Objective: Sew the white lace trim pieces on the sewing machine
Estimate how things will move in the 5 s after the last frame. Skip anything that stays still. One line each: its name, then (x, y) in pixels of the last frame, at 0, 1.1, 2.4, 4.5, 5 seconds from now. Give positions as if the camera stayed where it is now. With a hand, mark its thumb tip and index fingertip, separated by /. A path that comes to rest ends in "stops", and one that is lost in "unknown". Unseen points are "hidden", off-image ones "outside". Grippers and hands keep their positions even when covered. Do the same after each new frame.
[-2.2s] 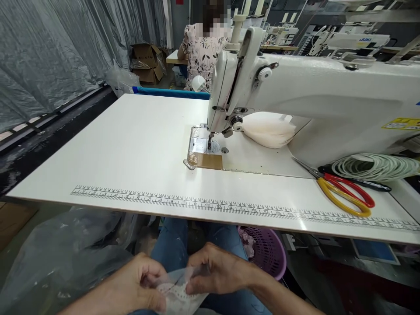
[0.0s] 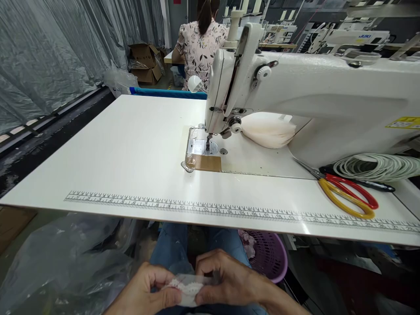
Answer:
red and yellow handled scissors: (340, 190) (340, 190) (340, 190) (362, 186) (348, 193)
right hand: (193, 312)/(204, 297) outside/(199, 303) (188, 310)/(194, 297) (355, 202)/(350, 198) (356, 206)/(358, 198)

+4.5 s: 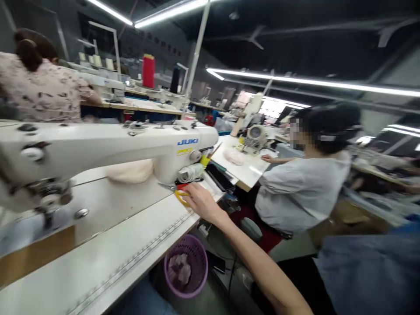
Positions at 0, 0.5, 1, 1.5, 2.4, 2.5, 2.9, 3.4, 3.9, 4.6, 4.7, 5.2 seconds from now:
red and yellow handled scissors: (180, 192) (184, 195) (174, 241) outside outside outside outside outside outside outside outside outside
right hand: (183, 201)/(182, 199) (191, 200)/(190, 194) (175, 244)/(171, 229) outside outside outside outside outside outside outside outside outside

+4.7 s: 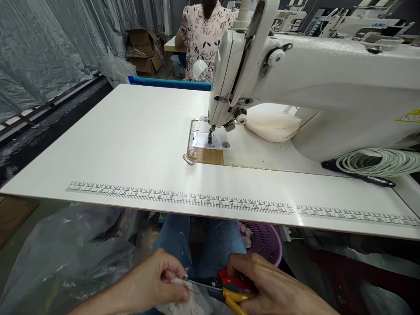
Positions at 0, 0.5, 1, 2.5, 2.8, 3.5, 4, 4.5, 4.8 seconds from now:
white lace and mesh piece: (186, 299) (185, 298) (186, 290) (174, 275) (168, 284) (174, 271) (175, 278) (171, 287) (168, 301)
red and yellow handled scissors: (233, 292) (227, 289) (286, 229) (277, 184) stops
left hand: (190, 297)/(179, 292) (191, 293)/(183, 290) (189, 283)/(187, 278) unknown
right hand: (245, 312)/(237, 287) (237, 308)/(228, 281) (277, 232)/(272, 217) (181, 275)/(181, 277) (174, 284)/(167, 298) (174, 271)/(180, 267) (183, 279)/(190, 267) (175, 290)/(186, 278) (175, 300)/(182, 285)

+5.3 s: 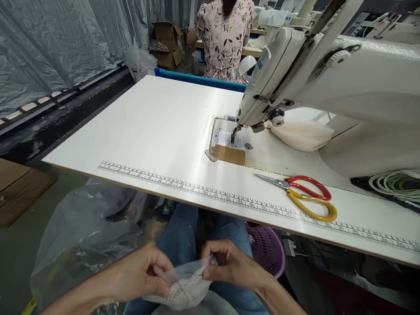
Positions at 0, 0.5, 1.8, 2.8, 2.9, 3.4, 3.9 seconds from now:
white lace and mesh piece: (184, 287) (191, 278) (183, 284) (189, 288) (189, 289) (189, 285) (191, 278)
left hand: (177, 290)/(181, 293) (180, 291)/(183, 291) (177, 295)/(168, 291) (186, 294)/(176, 299) (186, 293)/(176, 297) (188, 288)/(184, 290) (194, 279)/(181, 278)
right hand: (203, 278)/(206, 272) (195, 285)/(201, 275) (186, 289)/(188, 278) (192, 292)/(190, 286) (192, 293)/(191, 286) (191, 291)/(190, 284) (192, 286)/(196, 278)

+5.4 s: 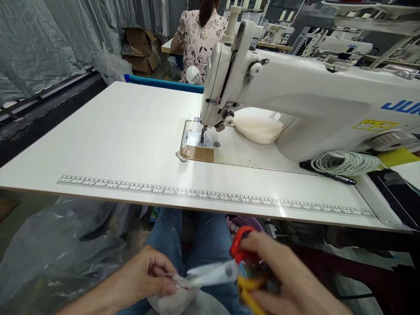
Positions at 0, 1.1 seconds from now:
red and yellow handled scissors: (244, 273) (220, 286)
left hand: (182, 289)/(179, 287) (181, 279)/(177, 286)
right hand: (248, 275)/(238, 245) (229, 305)/(214, 278)

